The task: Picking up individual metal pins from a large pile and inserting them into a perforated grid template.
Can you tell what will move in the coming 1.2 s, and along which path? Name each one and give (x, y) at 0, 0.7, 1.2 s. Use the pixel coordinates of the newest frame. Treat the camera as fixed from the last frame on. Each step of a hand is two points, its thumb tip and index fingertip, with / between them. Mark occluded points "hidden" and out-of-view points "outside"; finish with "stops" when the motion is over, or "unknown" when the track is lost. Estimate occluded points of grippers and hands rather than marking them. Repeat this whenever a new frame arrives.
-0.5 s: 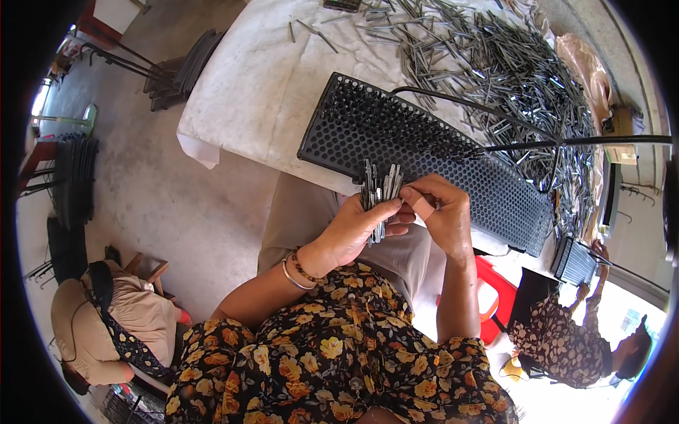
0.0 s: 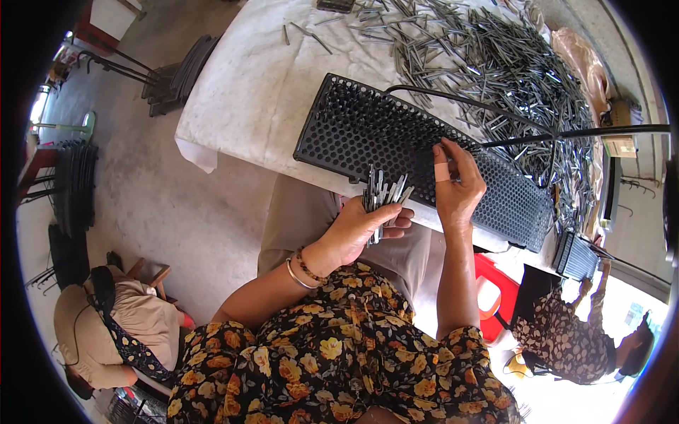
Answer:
bunch of metal pins: (380, 198) (351, 190) (322, 190)
single metal pin: hidden (378, 190) (326, 117)
left hand: (398, 203)/(405, 206) (373, 197)/(384, 193) (340, 193)/(353, 192)
right hand: (438, 152)/(444, 144) (384, 178)/(382, 175) (336, 110)/(343, 103)

